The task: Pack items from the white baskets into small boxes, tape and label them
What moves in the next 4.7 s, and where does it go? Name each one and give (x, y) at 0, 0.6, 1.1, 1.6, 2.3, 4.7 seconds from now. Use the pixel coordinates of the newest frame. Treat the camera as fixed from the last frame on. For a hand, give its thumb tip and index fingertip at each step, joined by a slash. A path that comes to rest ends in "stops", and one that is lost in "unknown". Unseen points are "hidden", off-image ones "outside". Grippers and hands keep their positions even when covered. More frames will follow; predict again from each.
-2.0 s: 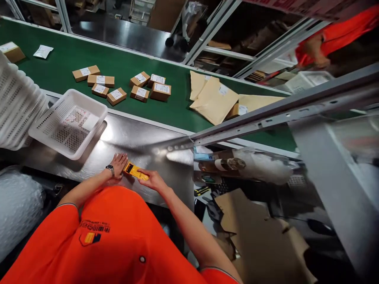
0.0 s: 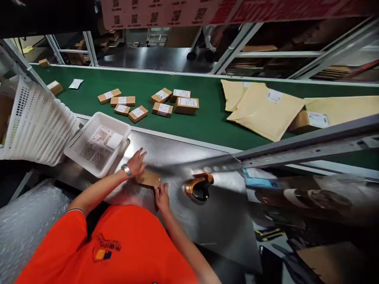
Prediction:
white shipping label: (114, 140) (114, 140) (141, 169) (176, 189) (183, 196) (156, 193)
left hand: (145, 164)/(146, 152) (114, 143)/(110, 143) (126, 158)/(127, 161) (171, 191)/(166, 187) (197, 218)/(189, 215) (144, 190)/(144, 193)
right hand: (155, 186)/(158, 181) (153, 181)/(158, 177) (163, 176)/(155, 181) (188, 202)/(179, 204) (205, 237)/(194, 230) (163, 195)/(167, 199)

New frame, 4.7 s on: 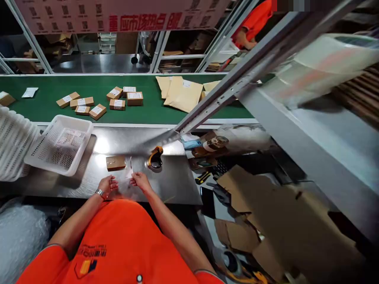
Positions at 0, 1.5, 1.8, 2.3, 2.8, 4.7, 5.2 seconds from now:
small brown cardboard box: (115, 163) (119, 157) (119, 156) (120, 162) (131, 171) (147, 105) (147, 105)
white shipping label: (127, 175) (117, 153) (117, 153) (118, 162) (131, 170) (147, 104) (147, 104)
white perforated plastic basket: (60, 145) (60, 145) (60, 145) (60, 145) (60, 145) (70, 125) (185, 189)
left hand: (114, 174)/(114, 177) (122, 164)/(121, 157) (122, 162)/(120, 156) (122, 172)/(120, 160) (132, 179)/(128, 163) (61, 157)/(60, 155) (142, 202)/(153, 181)
right hand: (130, 173)/(133, 175) (125, 164)/(125, 166) (131, 160)/(126, 163) (124, 160)/(124, 162) (133, 163)/(131, 166) (129, 184)/(129, 181) unknown

